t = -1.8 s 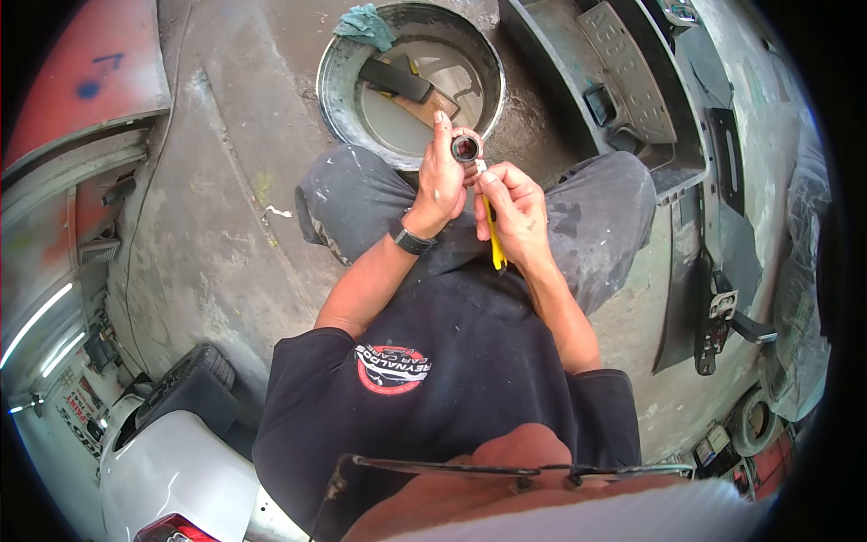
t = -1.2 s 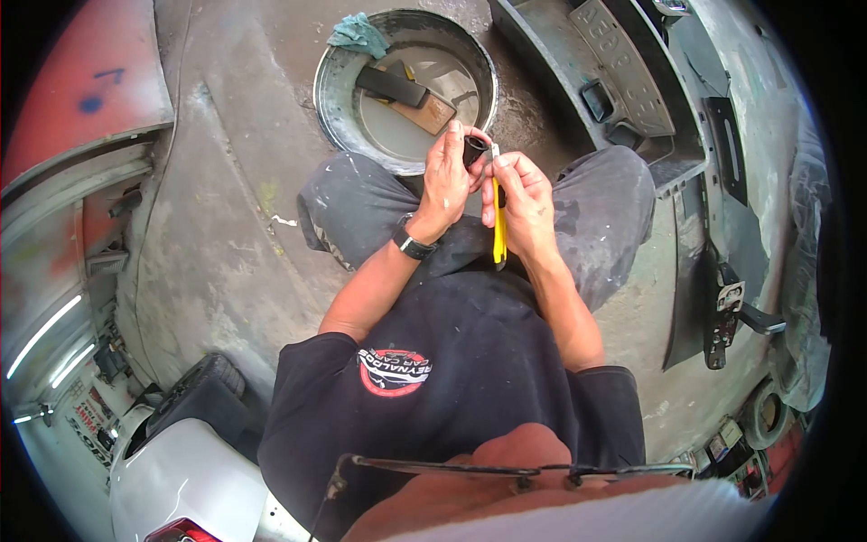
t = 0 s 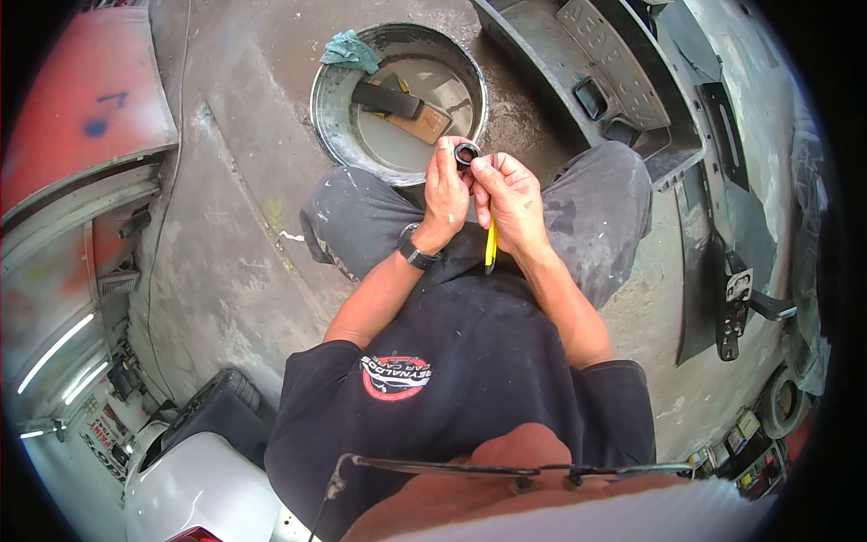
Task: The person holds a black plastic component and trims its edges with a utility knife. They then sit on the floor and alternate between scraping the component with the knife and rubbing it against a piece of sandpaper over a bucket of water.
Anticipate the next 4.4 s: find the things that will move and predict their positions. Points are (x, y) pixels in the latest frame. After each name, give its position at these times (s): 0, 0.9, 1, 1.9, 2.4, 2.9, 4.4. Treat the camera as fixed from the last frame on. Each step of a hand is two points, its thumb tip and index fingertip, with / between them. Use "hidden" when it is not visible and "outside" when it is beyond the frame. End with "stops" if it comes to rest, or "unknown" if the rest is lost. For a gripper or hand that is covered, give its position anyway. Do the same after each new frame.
small black cylindrical plastic component: (466, 154) (464, 155) (465, 155) (469, 152) (485, 156) (479, 157) (478, 169)
yellow utility knife: (490, 230) (485, 228) (484, 228) (504, 224) (503, 222) (506, 223) (511, 216)
left hand: (435, 140)/(467, 146) (437, 137)/(471, 152) (438, 138)/(470, 152) (439, 138)/(469, 144) (464, 145)/(481, 148) (450, 135)/(480, 146) (464, 135)/(484, 164)
right hand: (479, 160)/(477, 175) (480, 171)/(465, 183) (479, 171)/(465, 183) (497, 162)/(484, 177) (482, 166)/(484, 180) (482, 178)/(481, 187) (494, 194)/(498, 162)

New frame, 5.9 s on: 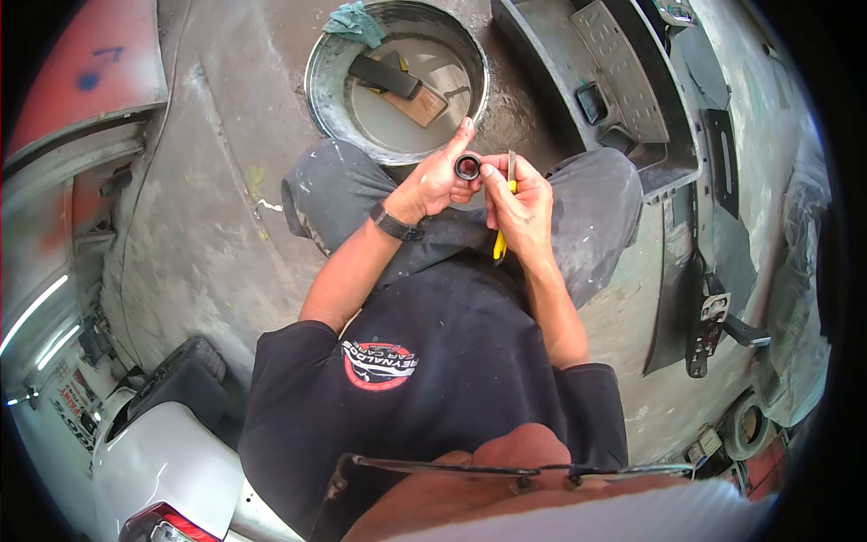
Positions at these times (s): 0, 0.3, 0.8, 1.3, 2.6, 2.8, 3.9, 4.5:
small black cylindrical plastic component: (467, 168) (473, 172) (476, 157) (469, 150) (472, 153) (474, 157) stops
yellow utility knife: (505, 214) (506, 213) (509, 216) (512, 203) (511, 219) (509, 218) (504, 214) (489, 239)
left hand: (461, 118)/(476, 176) (466, 123)/(482, 177) (461, 122)/(480, 164) (451, 118)/(471, 153) (460, 121)/(470, 157) (462, 121)/(469, 155) (474, 130)/(475, 159) (464, 124)/(483, 156)
right hand: (487, 166)/(480, 166) (487, 164)/(487, 172) (501, 160)/(492, 166) (496, 180)/(500, 145) (496, 168)/(498, 161) (495, 166)/(492, 169) (492, 160)/(491, 164) (501, 190)/(480, 191)

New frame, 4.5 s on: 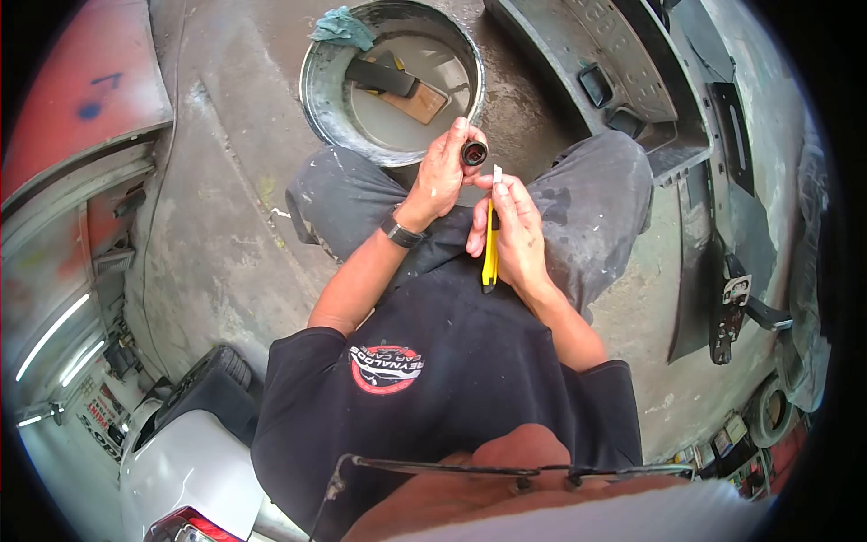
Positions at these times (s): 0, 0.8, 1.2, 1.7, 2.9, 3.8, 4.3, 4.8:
small black cylindrical plastic component: (474, 153) (475, 158) (469, 147) (428, 132) (371, 158) (398, 163) (394, 158) (401, 164)
yellow utility knife: (492, 236) (491, 221) (515, 222) (616, 131) hidden hidden hidden hidden
left hand: (457, 120)/(481, 150) (465, 124)/(485, 150) (449, 115)/(476, 138) (401, 106)/(435, 126) (336, 137)/(383, 161) (372, 137)/(405, 165) (372, 139)/(409, 168) (372, 136)/(414, 170)
right hand: (500, 184)/(479, 187) (492, 164)/(473, 180) (522, 159)/(501, 179) (615, 97)/(612, 101) (617, 73)/(611, 66) (448, 192)/(411, 154) (446, 213)/(403, 186) (446, 207)/(415, 179)

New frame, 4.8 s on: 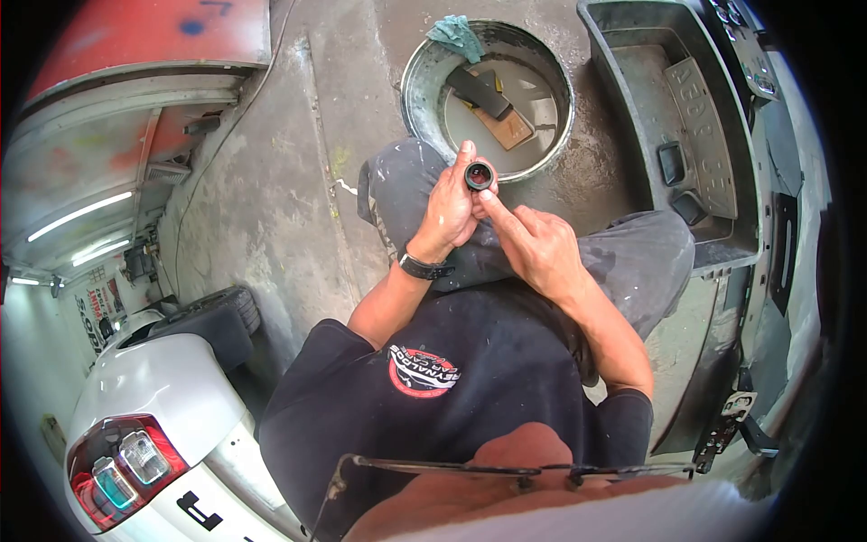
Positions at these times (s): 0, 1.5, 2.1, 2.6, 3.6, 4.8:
small black cylindrical plastic component: (478, 176) (468, 175) (476, 178) (472, 174) (481, 180) (500, 193)
left hand: (461, 142)/(487, 185) (466, 145)/(467, 188) (474, 150)/(472, 185) (472, 148)/(468, 184) (478, 156)/(486, 197) (481, 163)/(498, 177)
right hand: (505, 228)/(487, 193) (513, 223)/(502, 187) (502, 214)/(487, 175) (496, 226)/(476, 189) (503, 206)/(495, 175) (517, 192)/(505, 175)

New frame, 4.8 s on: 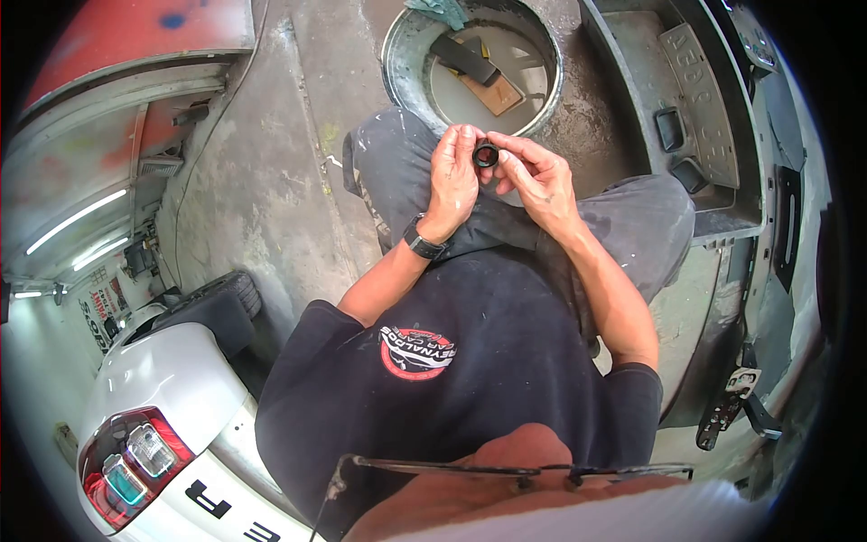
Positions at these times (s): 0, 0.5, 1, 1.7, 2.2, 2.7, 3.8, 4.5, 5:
small black cylindrical plastic component: (485, 156) (485, 154) (485, 155) (468, 80) outside outside outside (473, 21) (551, 87)
dark folded sandpaper: (465, 60) (465, 60) (465, 60) (465, 60) (465, 60) (465, 60) (493, 80) (551, 47) (590, 132)
left hand: (464, 126)/(482, 141) (467, 130)/(481, 138) (466, 132)/(477, 137) (439, 63)/(468, 63) outside outside outside (455, 7)/(474, 15) (545, 68)/(552, 81)
right hand: (503, 155)/(490, 137) (503, 155)/(489, 136) (503, 156)/(488, 136) (509, 160)/(510, 160) (513, 156)/(517, 155) (474, 117)/(481, 112) (489, 61)/(503, 62) (541, 43)/(554, 41) (569, 122)/(580, 129)

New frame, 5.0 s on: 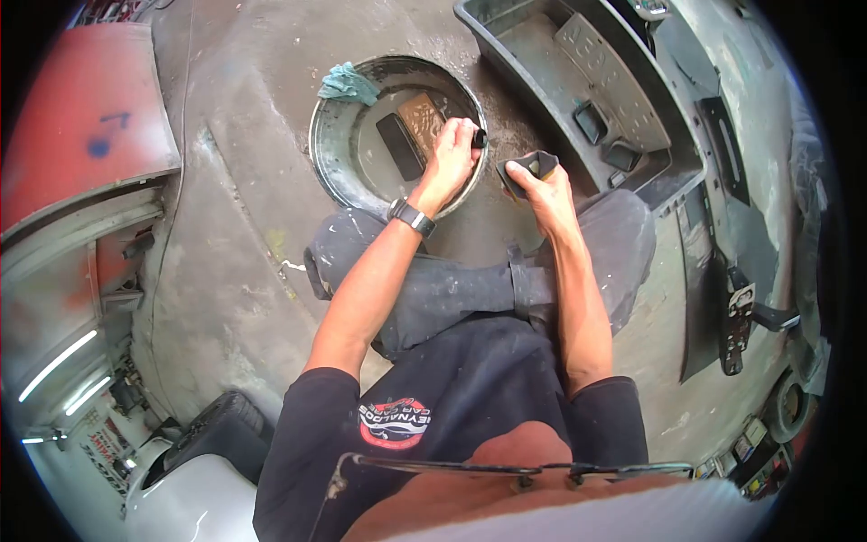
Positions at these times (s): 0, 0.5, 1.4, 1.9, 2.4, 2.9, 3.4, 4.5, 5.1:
dark folded sandpaper: (527, 169) (521, 153) (509, 142) (505, 139) (506, 141) (530, 150) (512, 140) (508, 140) (518, 156)
right hand: (506, 168)/(517, 170) (498, 144)/(497, 150) (486, 140)/(491, 150) (487, 137)/(493, 145) (486, 140)/(493, 143) (505, 140)/(506, 144) (488, 144)/(492, 151) (487, 144)/(491, 152) (495, 156)/(502, 166)

